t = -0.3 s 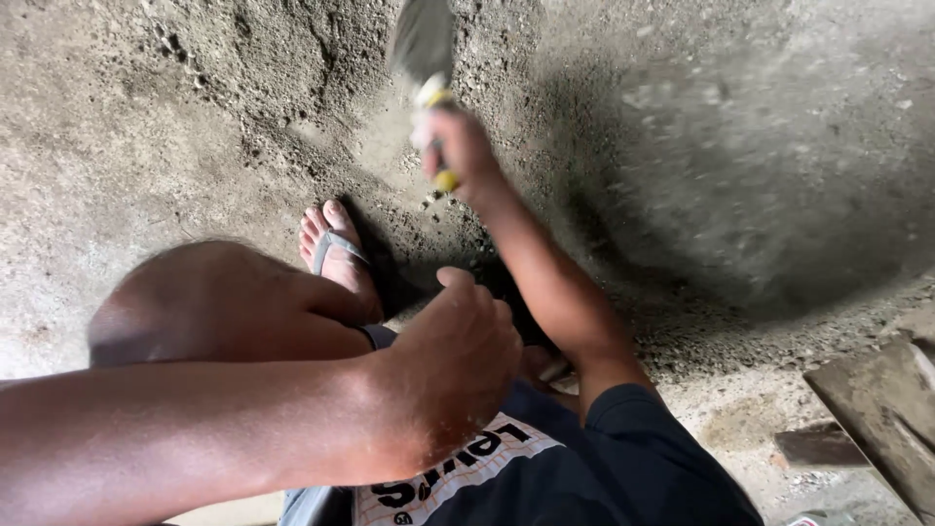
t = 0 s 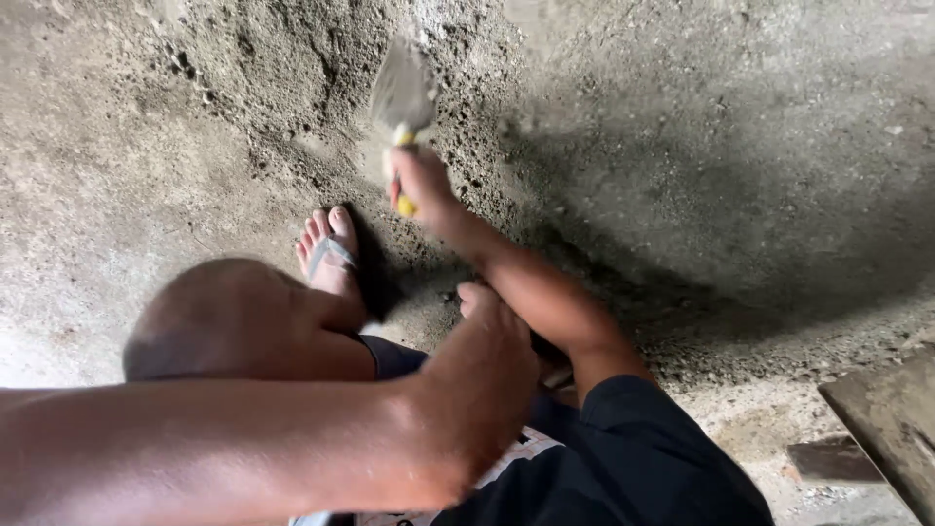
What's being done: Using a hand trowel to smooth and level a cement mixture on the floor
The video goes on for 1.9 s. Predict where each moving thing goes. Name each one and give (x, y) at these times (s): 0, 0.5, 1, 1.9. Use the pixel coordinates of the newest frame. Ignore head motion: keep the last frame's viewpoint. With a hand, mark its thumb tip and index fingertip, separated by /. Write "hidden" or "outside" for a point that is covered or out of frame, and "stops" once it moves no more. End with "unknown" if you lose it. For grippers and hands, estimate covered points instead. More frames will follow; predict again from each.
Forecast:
hand trowel with yellow handle: (403, 114) (425, 34) (401, 42) (705, 60)
left hand: (531, 403)/(514, 348) (432, 489)/(429, 412) (379, 495)/(426, 446) (289, 439)/(319, 391)
right hand: (390, 156)/(387, 163) (415, 35)/(415, 51) (392, 41)/(393, 57) outside/(721, 16)

